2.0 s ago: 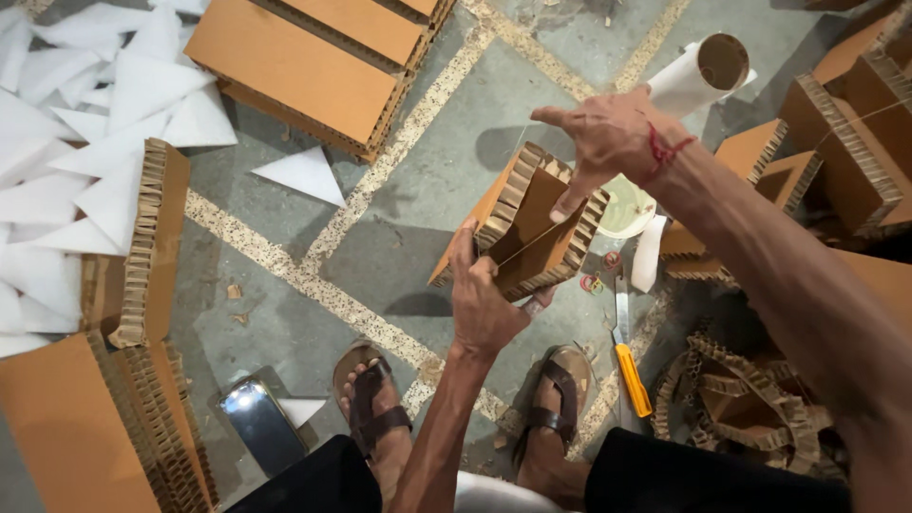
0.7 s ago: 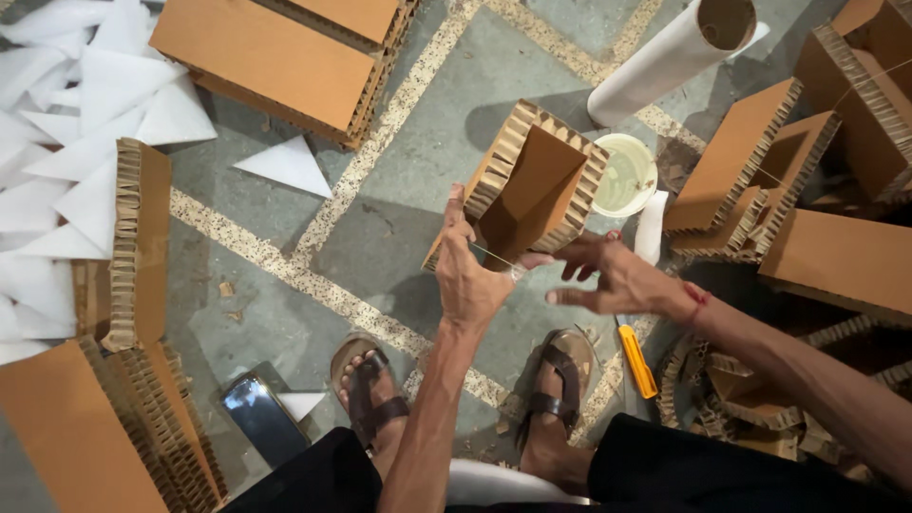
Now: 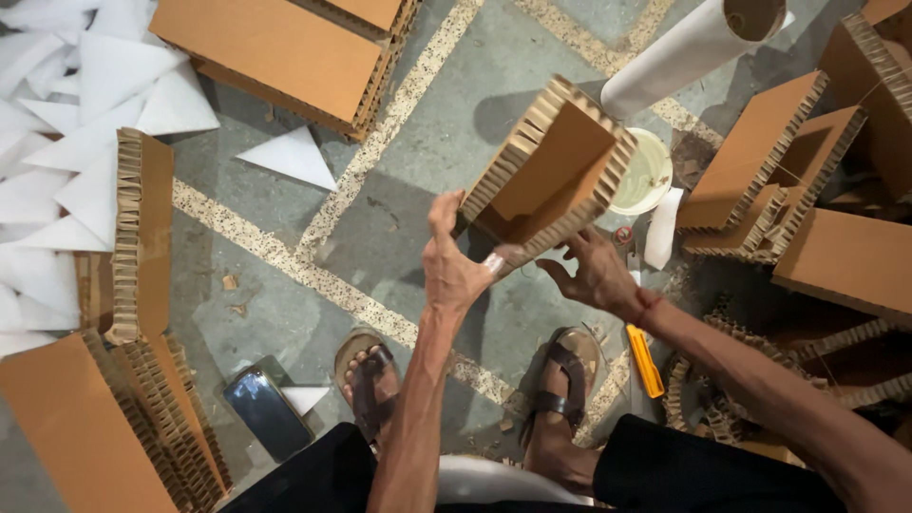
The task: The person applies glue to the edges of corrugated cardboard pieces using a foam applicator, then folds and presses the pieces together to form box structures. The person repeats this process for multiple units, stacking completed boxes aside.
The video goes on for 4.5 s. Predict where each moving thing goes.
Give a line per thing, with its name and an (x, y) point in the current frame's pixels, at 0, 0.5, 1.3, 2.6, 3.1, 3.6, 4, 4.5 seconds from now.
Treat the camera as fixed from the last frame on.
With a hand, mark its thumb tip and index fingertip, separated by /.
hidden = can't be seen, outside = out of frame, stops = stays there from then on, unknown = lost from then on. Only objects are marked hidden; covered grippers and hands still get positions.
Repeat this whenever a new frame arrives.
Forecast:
folded honeycomb cardboard channel with rubber band: (549, 174) (489, 196) (479, 205) (479, 193) (482, 190) (483, 194) (482, 192) (476, 198)
left hand: (518, 246)/(449, 193) (470, 236)/(455, 209) (448, 200)/(433, 174) (452, 185)/(439, 163) (456, 184)/(441, 162) (455, 186)/(444, 163) (453, 186)/(442, 161) (449, 180)/(433, 158)
right hand: (540, 265)/(542, 228) (518, 254)/(538, 200) (516, 179)/(520, 152) (515, 171)/(520, 149) (520, 166)/(525, 142) (521, 156)/(515, 163) (513, 119)/(520, 103) (497, 196)/(540, 168)

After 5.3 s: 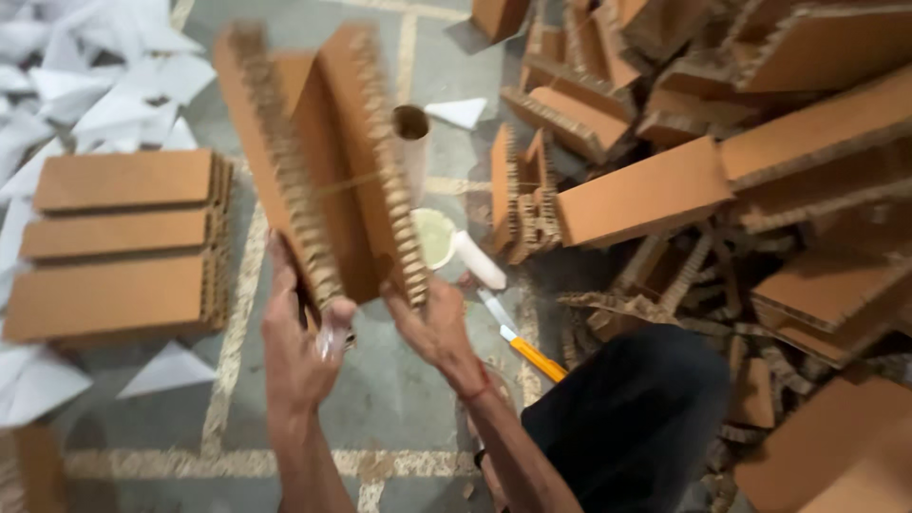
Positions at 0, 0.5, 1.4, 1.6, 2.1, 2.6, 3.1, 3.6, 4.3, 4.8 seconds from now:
folded honeycomb cardboard channel with rubber band: (331, 178) (834, 52) (877, 36) hidden hidden hidden hidden hidden hidden hidden
flat three-panel honeycomb cardboard sheet: (114, 237) (114, 237) (114, 237) (114, 237) (114, 237) (114, 237) (96, 219) (230, 292) (279, 333) (298, 334)
left hand: (345, 301)/(292, 247) (352, 306)/(325, 262) (358, 320)/(340, 291) (360, 307)/(344, 279) (334, 311)/(316, 298) (194, 263)/(109, 316) (165, 244)/(62, 291) (263, 353)/(153, 383) (266, 421)/(275, 403) (257, 416)/(261, 412)
right hand: (389, 286)/(392, 275) (856, 85)/(794, 70) outside outside (488, 174)/(481, 153) (345, 354)/(344, 336) (338, 411)/(335, 397) (363, 336)/(342, 338) (369, 352)/(353, 355) (514, 249)/(484, 254)

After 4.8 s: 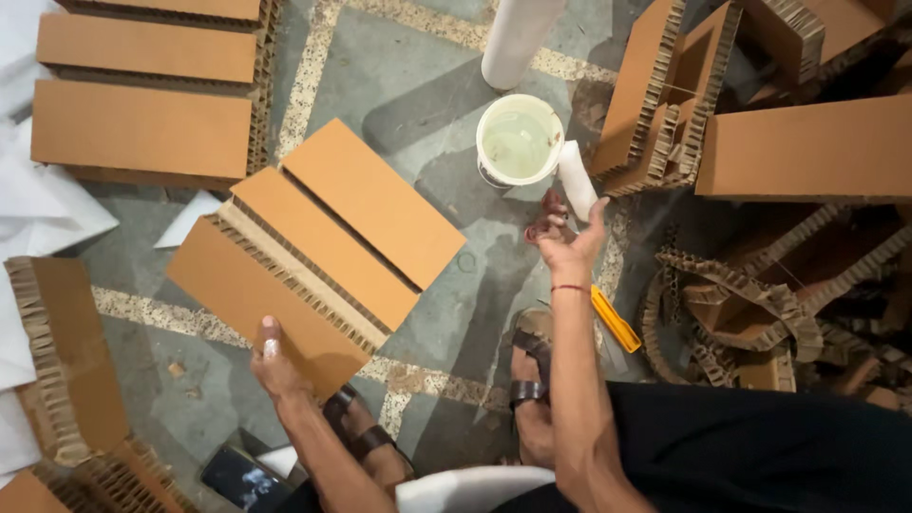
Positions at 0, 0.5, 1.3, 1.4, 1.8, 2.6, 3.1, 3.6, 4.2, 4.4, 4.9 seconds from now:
flat three-panel honeycomb cardboard sheet: (322, 254) (322, 252) (347, 256) (352, 257) (355, 255) (365, 247) (362, 252) (351, 249) (352, 254) stops
white foam applicator strip: (576, 180) (554, 146) (532, 149) (539, 147) (578, 128) (571, 175) (483, 254) (470, 318) (472, 302) (460, 293) (379, 213)
left hand: (268, 321)/(275, 313) (271, 319)/(279, 317) (295, 310)/(301, 312) (298, 309)/(305, 310) (300, 305)/(312, 307) (311, 299)/(333, 298) (325, 292)/(345, 295) (318, 290)/(337, 288) (319, 293)/(338, 289) (322, 295)/(340, 291) (326, 294)/(346, 293)
right hand: (602, 201)/(561, 197) (546, 159)/(559, 144) (525, 166)/(536, 144) (527, 162)/(539, 141) (585, 132)/(595, 123) (583, 173)/(582, 179) (486, 260)/(491, 254) (449, 341)/(471, 316) (451, 319)/(460, 311) (444, 299)/(443, 291) (360, 219)/(373, 209)

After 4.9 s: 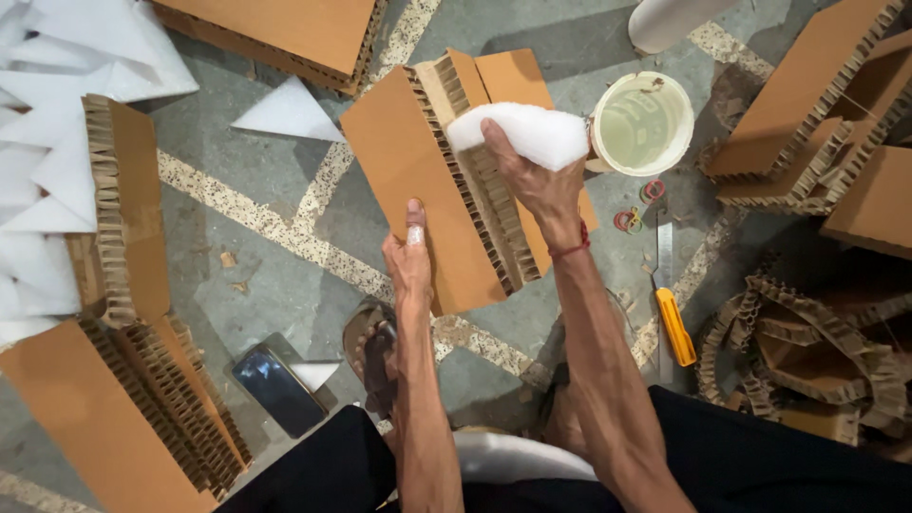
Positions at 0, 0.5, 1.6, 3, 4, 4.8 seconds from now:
flat three-panel honeycomb cardboard sheet: (467, 177) (472, 178) (474, 184) (475, 184) (473, 206) (476, 211)
white foam applicator strip: (520, 133) (572, 263) (570, 241) (556, 199) (534, 79) (526, 65)
left hand: (412, 205)/(426, 207) (413, 209)/(429, 212) (417, 210)/(434, 217) (422, 214)/(433, 219) (424, 223)/(436, 232) (426, 226)/(435, 236)
right hand: (487, 134)/(500, 125) (547, 286)/(556, 243) (543, 257)/(554, 231) (522, 188)/(530, 182) (505, 86)/(505, 93) (499, 79)/(500, 85)

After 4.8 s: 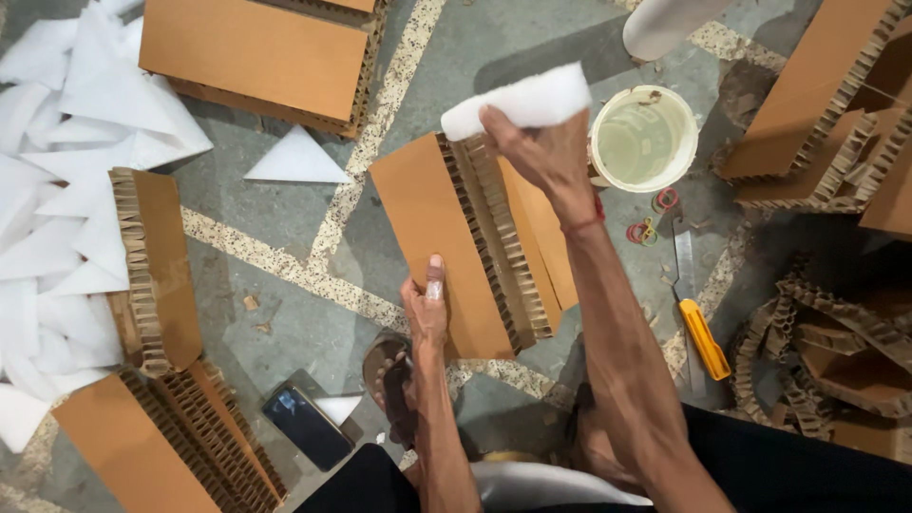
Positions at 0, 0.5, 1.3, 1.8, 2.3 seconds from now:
white foam applicator strip: (517, 103) (537, 171) (597, 246) (658, 129) (696, 116)
left hand: (435, 261)/(446, 266) (433, 267)/(446, 278) (426, 272)/(427, 276) (408, 280)/(403, 284) (418, 282)/(407, 273)
right hand: (489, 121)/(492, 123) (512, 182)/(528, 174) (566, 263)/(579, 239) (640, 143)/(656, 121) (667, 141)/(695, 123)

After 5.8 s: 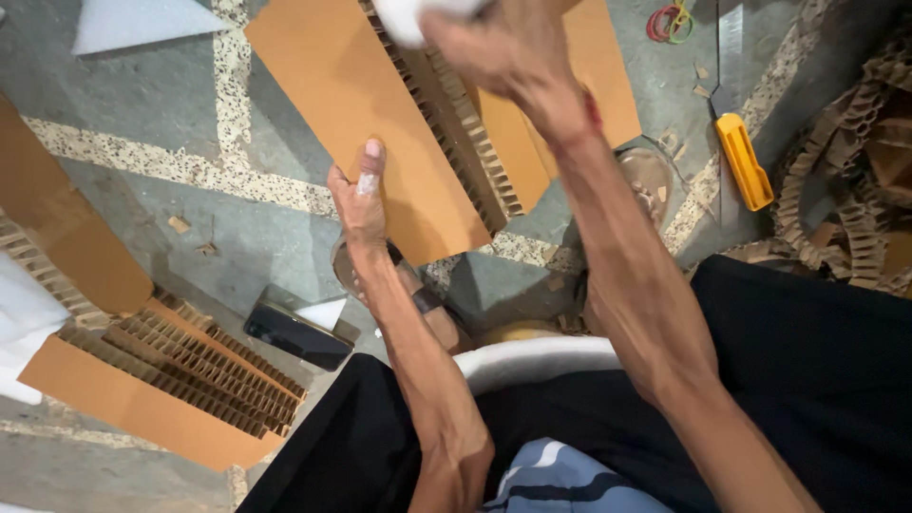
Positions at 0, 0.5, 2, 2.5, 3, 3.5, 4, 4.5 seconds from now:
flat three-panel honeycomb cardboard sheet: (449, 100) (447, 89) (432, 80) (440, 42) (448, 38) (447, 45) (429, 44) (427, 49)
white foam applicator strip: (420, 14) (535, 172) (586, 142) outside outside outside outside (542, 86)
left hand: (371, 144)/(380, 139) (362, 138)/(370, 131) (354, 129)/(357, 122) (357, 103)/(274, 98) outside outside outside (361, 0)/outside
right hand: (446, 42)/(462, 19) (535, 208)/(532, 188) (567, 182)/(565, 118) outside outside outside outside (504, 77)/(530, 57)

